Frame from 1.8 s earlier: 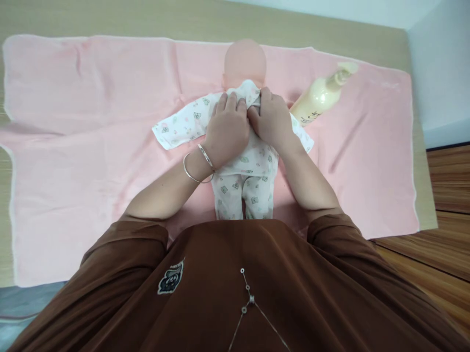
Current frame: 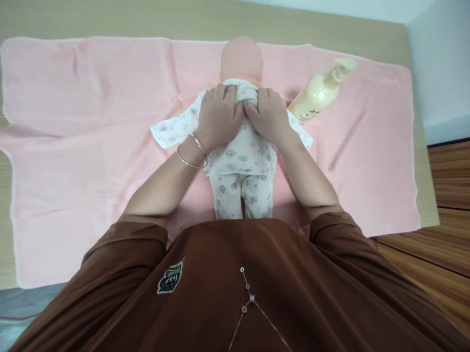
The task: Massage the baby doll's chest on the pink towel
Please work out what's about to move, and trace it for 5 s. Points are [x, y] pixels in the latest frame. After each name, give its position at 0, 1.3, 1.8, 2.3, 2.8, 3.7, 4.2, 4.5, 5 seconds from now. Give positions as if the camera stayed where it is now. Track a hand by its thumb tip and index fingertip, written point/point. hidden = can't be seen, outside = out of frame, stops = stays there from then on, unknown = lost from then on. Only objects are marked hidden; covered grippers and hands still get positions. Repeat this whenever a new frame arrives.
left hand: [240, 106]/[243, 90] [241, 107]/[245, 93] [233, 100]/[234, 97] [239, 101]/[234, 101] [240, 102]/[239, 101] [239, 103]/[232, 98] [233, 100]/[229, 95] stops
right hand: [247, 101]/[254, 100] [248, 99]/[251, 87] [239, 115]/[240, 97] [246, 103]/[249, 92] [244, 110]/[248, 98] [245, 98]/[254, 98] [249, 105]/[250, 94] [243, 111]/[245, 78] [241, 116]/[237, 89]

